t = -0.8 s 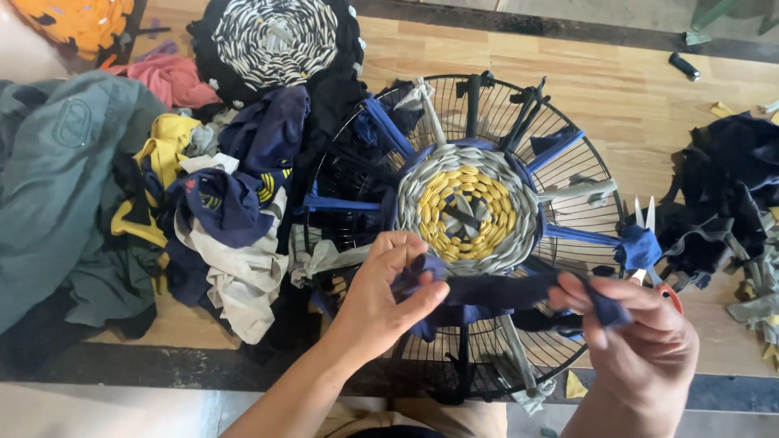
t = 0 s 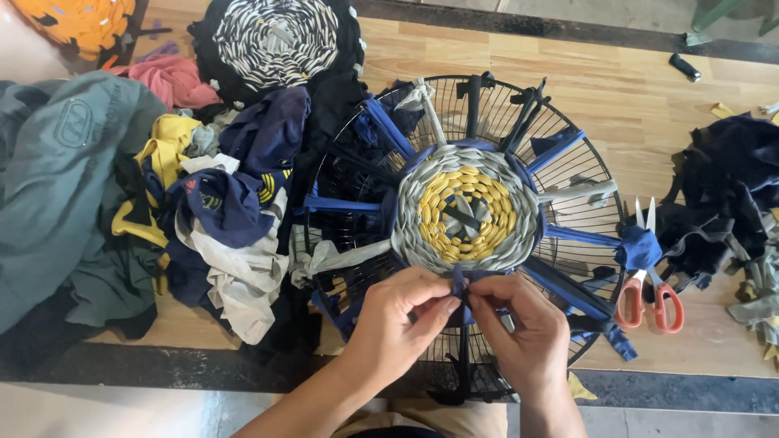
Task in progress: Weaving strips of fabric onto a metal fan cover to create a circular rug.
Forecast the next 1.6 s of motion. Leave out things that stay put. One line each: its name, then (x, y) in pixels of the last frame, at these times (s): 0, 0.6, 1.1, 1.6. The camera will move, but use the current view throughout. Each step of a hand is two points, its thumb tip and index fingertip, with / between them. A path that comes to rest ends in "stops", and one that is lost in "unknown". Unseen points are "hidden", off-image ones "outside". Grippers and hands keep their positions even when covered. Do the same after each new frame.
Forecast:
navy blue fabric strip: (460, 285) (464, 289) (466, 300) (559, 321)
left hand: (455, 306)/(457, 292) (458, 305)/(459, 294) (441, 311)/(439, 301) (501, 313)/(499, 282)
right hand: (476, 299)/(478, 288) (473, 309)/(473, 300) (486, 300)/(490, 286) (588, 320)/(568, 304)

